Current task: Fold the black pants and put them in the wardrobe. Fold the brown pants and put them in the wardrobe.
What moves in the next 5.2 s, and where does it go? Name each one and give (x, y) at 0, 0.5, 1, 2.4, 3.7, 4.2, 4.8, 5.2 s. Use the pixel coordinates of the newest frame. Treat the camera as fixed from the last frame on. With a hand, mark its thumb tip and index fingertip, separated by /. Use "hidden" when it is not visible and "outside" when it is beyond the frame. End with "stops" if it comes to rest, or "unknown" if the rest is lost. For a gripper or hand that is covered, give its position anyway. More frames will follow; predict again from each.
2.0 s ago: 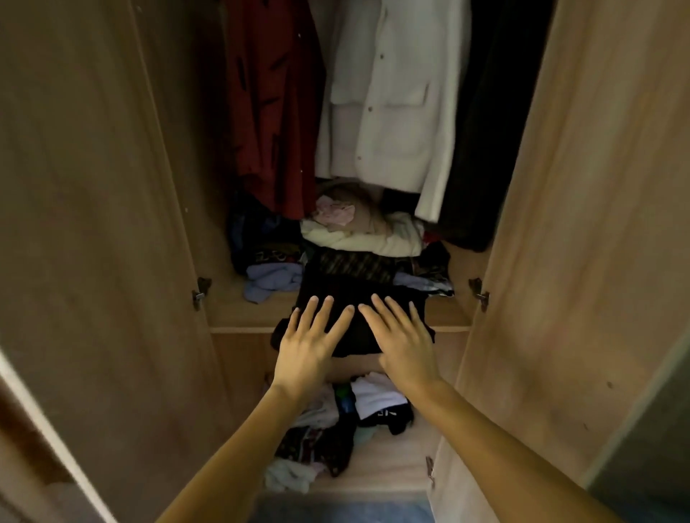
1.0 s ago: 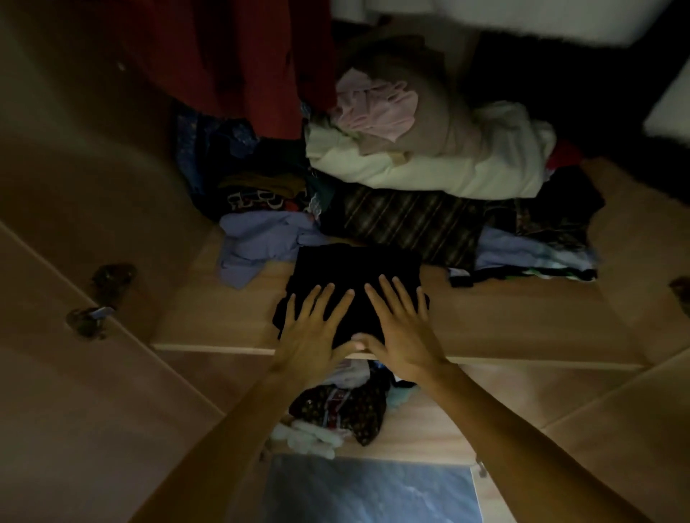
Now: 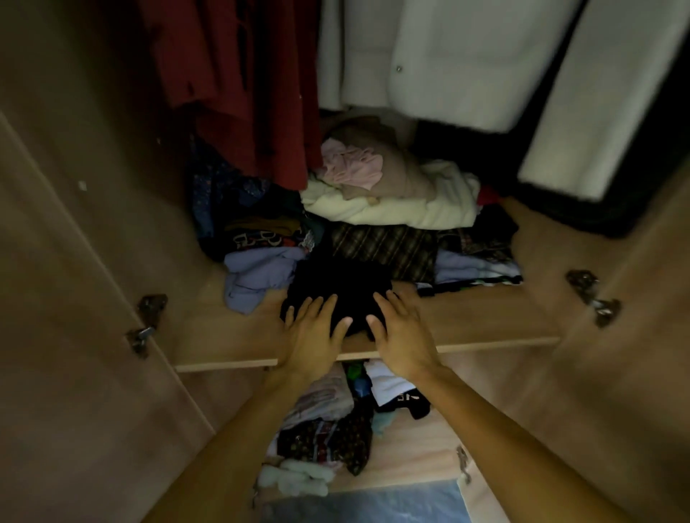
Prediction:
left hand: (351, 314)/(333, 298) (541, 516)/(498, 450) unknown
right hand: (369, 311)/(376, 297) (631, 521)/(627, 470) unknown

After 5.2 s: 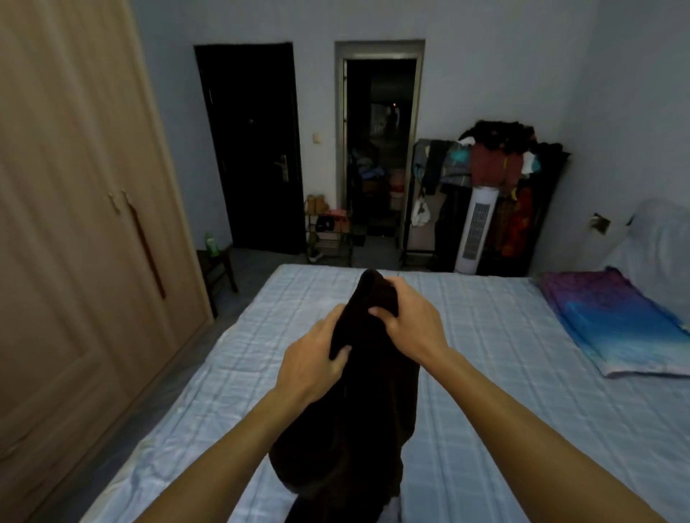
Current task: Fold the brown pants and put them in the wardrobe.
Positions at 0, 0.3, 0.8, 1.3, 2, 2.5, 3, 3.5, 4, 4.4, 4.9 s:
brown pants: (354, 410) (392, 365) (416, 335) (463, 287) (507, 122) (480, 173) (457, 218) (437, 249) (461, 263) (480, 226) (485, 142)
left hand: (352, 343)/(346, 300) (374, 355)/(344, 293) (349, 283)/(337, 280) (386, 231)/(375, 220) outside unknown
right hand: (372, 305)/(379, 282) (404, 247)/(408, 235) (473, 196)/(477, 190) (544, 134)/(547, 124) outside unknown

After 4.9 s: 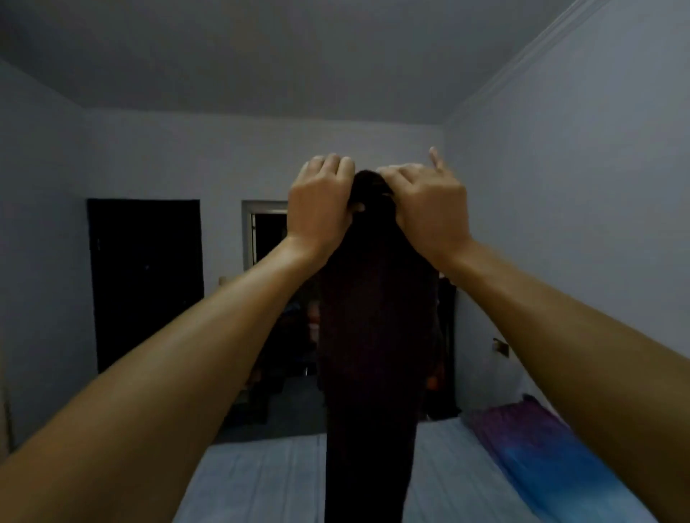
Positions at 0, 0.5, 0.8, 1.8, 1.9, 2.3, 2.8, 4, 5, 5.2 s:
brown pants: (375, 340) outside hidden hidden outside outside outside hidden outside outside
left hand: (351, 207)/(341, 185) outside unknown
right hand: (391, 188)/(386, 172) outside unknown

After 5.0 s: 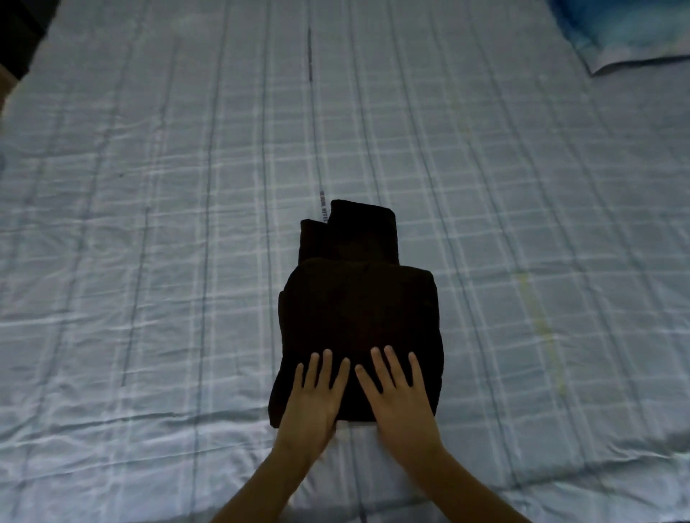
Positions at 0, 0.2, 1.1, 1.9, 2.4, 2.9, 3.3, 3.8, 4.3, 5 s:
brown pants: (359, 318) (360, 329) (365, 346) (365, 344) (364, 325) (362, 334) (359, 335) (361, 314) (363, 304) (259, 288)
left hand: (319, 441)/(340, 372) (328, 433)/(347, 378) (379, 400)/(358, 328) (355, 294)/(318, 265) (333, 270)/(318, 252) (356, 279)/(349, 255) (342, 417)/(332, 363) (347, 405)/(345, 334) (342, 393)/(354, 325) (244, 402)/(244, 317)
right hand: (380, 419)/(365, 371) (386, 441)/(369, 405) (375, 404)/(375, 346) (376, 293)/(385, 282) (390, 261)/(391, 258) (375, 271)/(379, 255) (356, 424)/(366, 369) (359, 405)/(358, 340) (367, 390)/(374, 327) (323, 392)/(293, 297)

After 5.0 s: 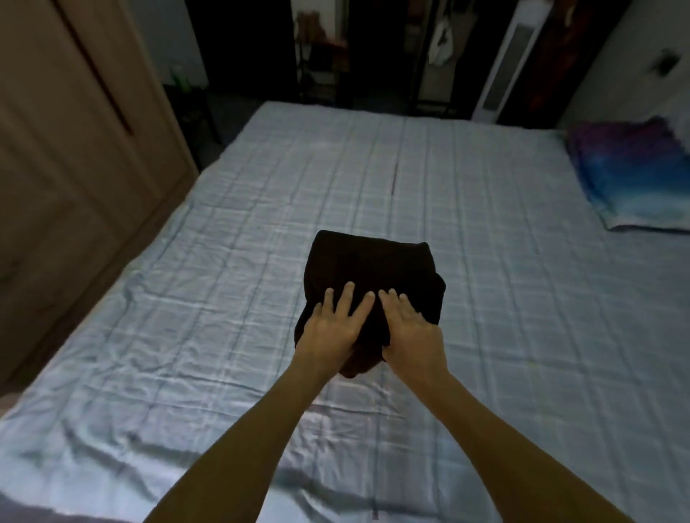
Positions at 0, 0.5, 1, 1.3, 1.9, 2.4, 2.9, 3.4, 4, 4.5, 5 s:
brown pants: (369, 293) outside hidden hidden hidden hidden outside outside outside outside outside
left hand: (344, 351)/(358, 305) outside unknown
right hand: (386, 359)/(385, 301) (77, 288)/outside unknown

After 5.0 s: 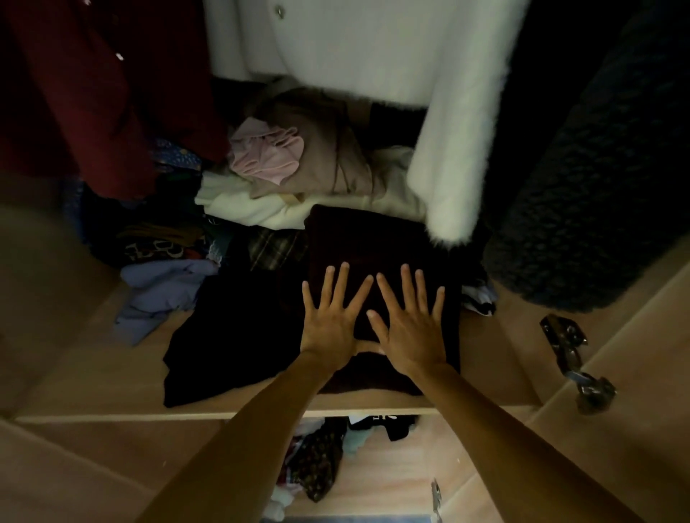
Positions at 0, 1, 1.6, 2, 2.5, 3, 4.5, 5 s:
brown pants: (379, 297) (383, 322) stops
wooden wardrobe door: (43, 485) (43, 485) (43, 485) outside outside outside (79, 180) (124, 136)
right hand: (372, 310)/(384, 276) outside unknown

